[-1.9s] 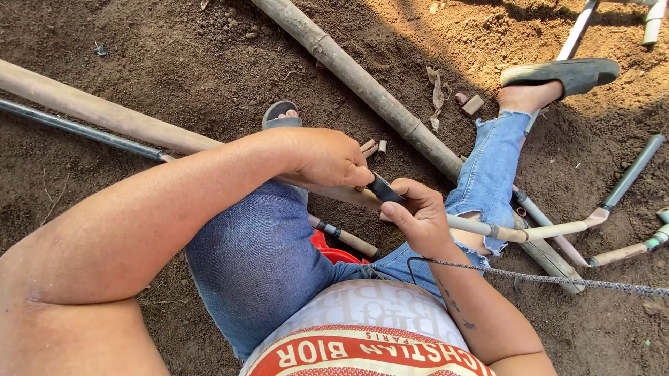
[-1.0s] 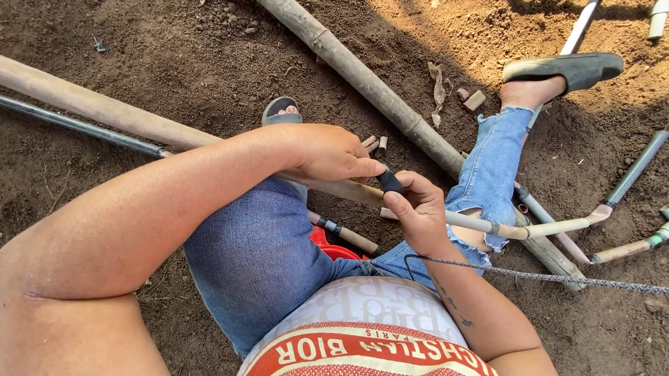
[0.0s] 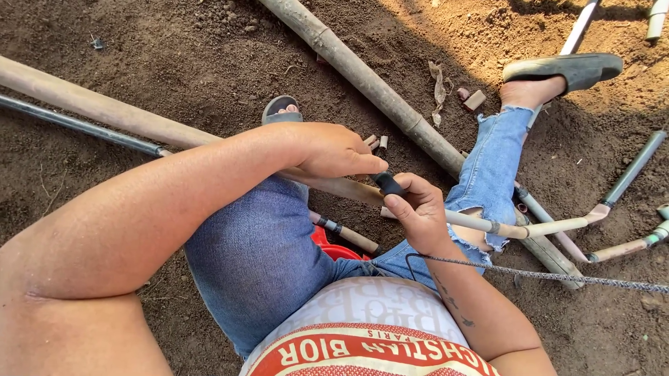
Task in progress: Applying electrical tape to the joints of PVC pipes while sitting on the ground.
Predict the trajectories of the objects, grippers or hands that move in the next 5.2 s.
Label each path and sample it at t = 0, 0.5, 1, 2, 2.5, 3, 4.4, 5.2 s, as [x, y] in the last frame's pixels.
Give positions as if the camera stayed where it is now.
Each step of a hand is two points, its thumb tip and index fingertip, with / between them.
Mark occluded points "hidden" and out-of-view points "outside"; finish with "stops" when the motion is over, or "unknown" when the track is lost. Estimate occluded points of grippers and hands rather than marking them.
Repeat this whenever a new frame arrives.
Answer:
black electrical tape roll: [388, 184] [385, 183] [389, 179] [382, 176] [383, 181] [380, 177] [395, 157] [362, 168]
left hand: [377, 163]/[354, 180] [368, 168]/[354, 182] [364, 165]/[361, 176] [374, 160]/[346, 180] [371, 167]/[351, 178] [365, 187]/[353, 182] [379, 158]/[370, 154] [351, 146]/[355, 149]
right hand: [388, 197]/[388, 200] [384, 195]/[384, 199] [388, 195]/[390, 201] [375, 188]/[377, 201] [377, 182]/[377, 197] [373, 186]/[377, 192] [395, 168]/[394, 183] [348, 196]/[357, 179]

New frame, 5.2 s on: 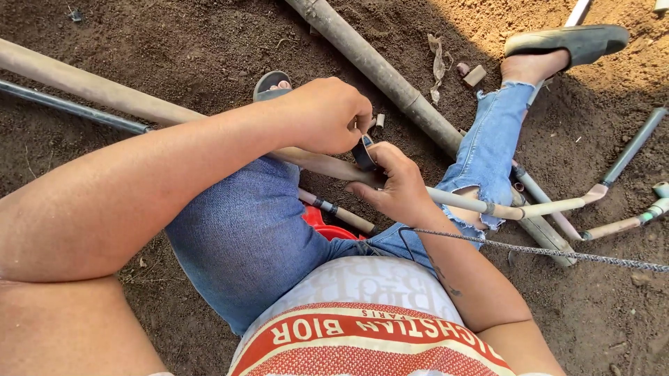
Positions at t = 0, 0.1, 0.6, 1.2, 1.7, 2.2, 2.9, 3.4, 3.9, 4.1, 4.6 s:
black electrical tape roll: [364, 154] [365, 153] [364, 158] [367, 156] [370, 163] [371, 167] [376, 151] [373, 154] [376, 148] [375, 150] [406, 133]
left hand: [352, 131]/[356, 134] [352, 134]/[352, 136] [349, 136]/[341, 142] [353, 132]/[345, 136] [352, 140]/[345, 140] [331, 123]/[326, 126] [370, 130]/[374, 134] [376, 131]/[371, 136] [372, 121]/[362, 124] [370, 122]/[362, 127] [388, 109]/[394, 109]
right hand: [349, 183]/[358, 166] [348, 183]/[358, 165] [344, 181]/[357, 164] [343, 178]/[358, 165] [342, 175]/[366, 175] [345, 176]/[370, 182] [351, 169]/[365, 158] [357, 168]/[361, 164] [362, 162]/[362, 165] [361, 162]/[361, 161] [392, 151]/[384, 142]

